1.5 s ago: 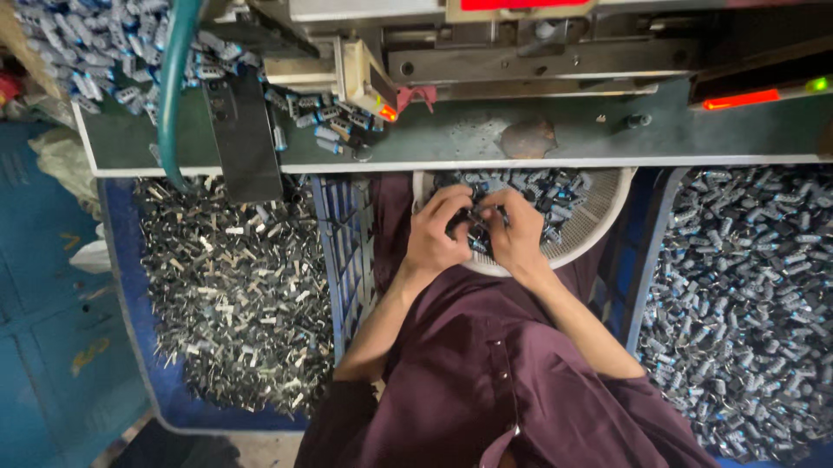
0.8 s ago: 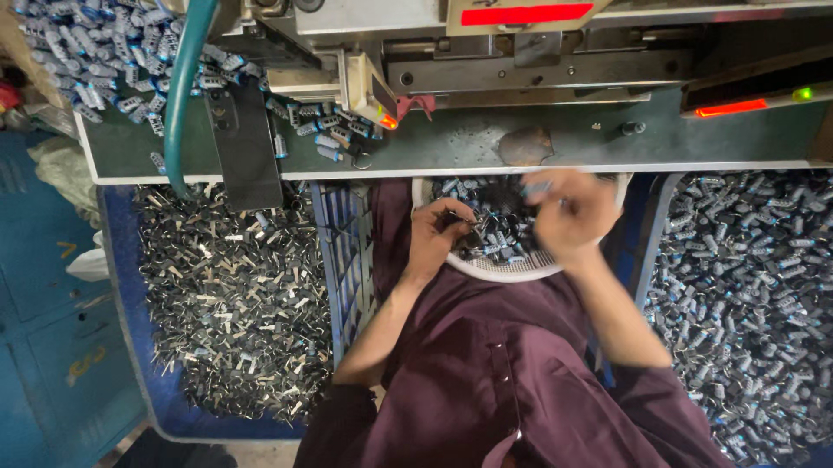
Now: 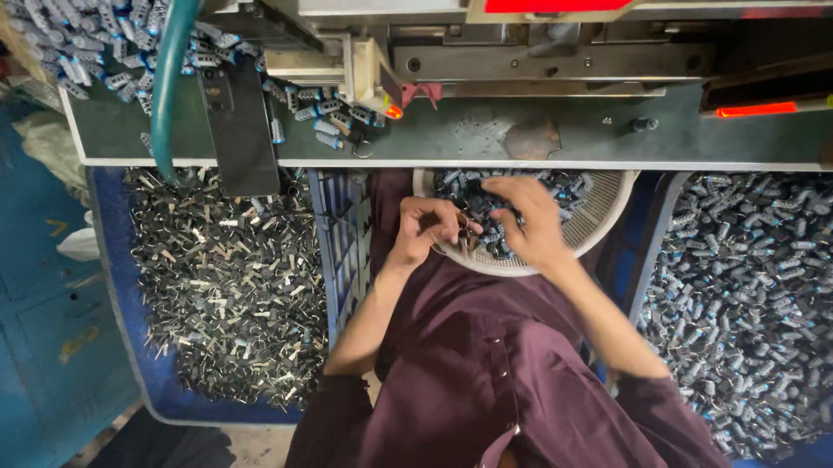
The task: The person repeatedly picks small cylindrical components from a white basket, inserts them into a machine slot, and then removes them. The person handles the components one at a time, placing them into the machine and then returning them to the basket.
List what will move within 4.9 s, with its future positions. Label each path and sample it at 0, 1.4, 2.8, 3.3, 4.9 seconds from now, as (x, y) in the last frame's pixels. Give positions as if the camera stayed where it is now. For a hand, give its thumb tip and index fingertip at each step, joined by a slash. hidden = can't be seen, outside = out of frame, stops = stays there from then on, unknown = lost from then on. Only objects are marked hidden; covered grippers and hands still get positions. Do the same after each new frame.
bunch of black metal clips: (458, 227) (454, 225) (458, 225) (456, 224) (419, 230)
left hand: (453, 230)/(449, 238) (464, 226)/(466, 229) (482, 229)/(474, 208) (478, 230)/(480, 218) (408, 203)/(410, 201)
right hand: (501, 209)/(489, 188) (573, 23)/(571, 16) (483, 222)/(488, 212) (508, 209)/(504, 207) (659, 217)/(723, 199)

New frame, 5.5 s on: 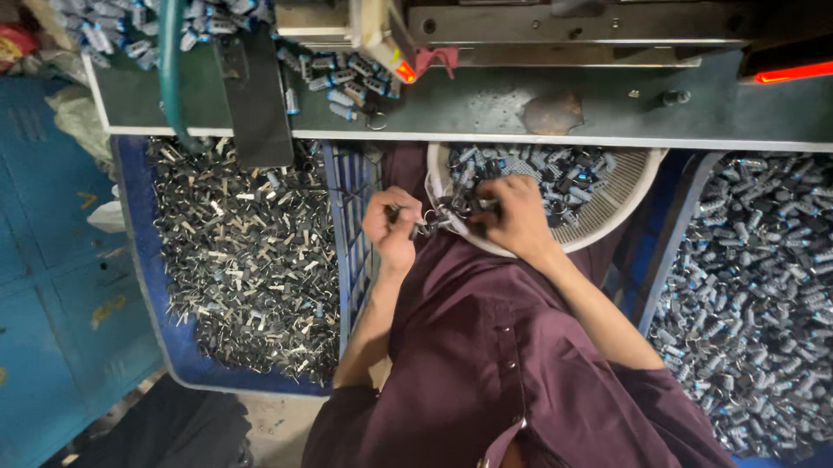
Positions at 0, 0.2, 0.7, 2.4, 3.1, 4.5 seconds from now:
bunch of black metal clips: (407, 218) (465, 209) (472, 213) hidden (478, 195) (475, 206)
left hand: (419, 207)/(410, 196) (474, 218)/(461, 188) (480, 209)/(480, 197) (474, 201)/(481, 184) (498, 193)/(497, 187) (472, 183)/(478, 194)
right hand: (484, 211)/(479, 189) (488, 197)/(496, 182) (499, 189)/(510, 180) unknown

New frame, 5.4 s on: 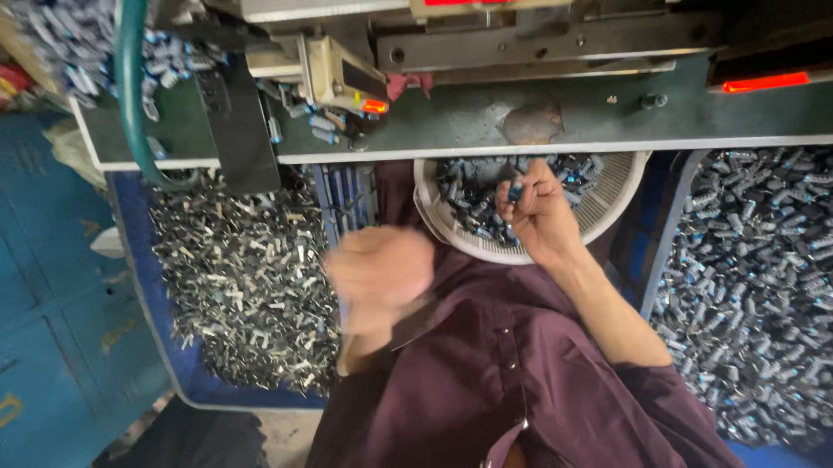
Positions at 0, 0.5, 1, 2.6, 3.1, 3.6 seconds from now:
grey and blue cylindrical component: (515, 191) (548, 2) hidden hidden hidden hidden
left hand: (420, 257)/(414, 247) (482, 211)/(476, 202) (507, 162)/(523, 134) (483, 204)/(488, 194) (465, 184)/(470, 192) (473, 190)/(479, 195)
right hand: (519, 187)/(528, 179) (590, 4)/outside unknown

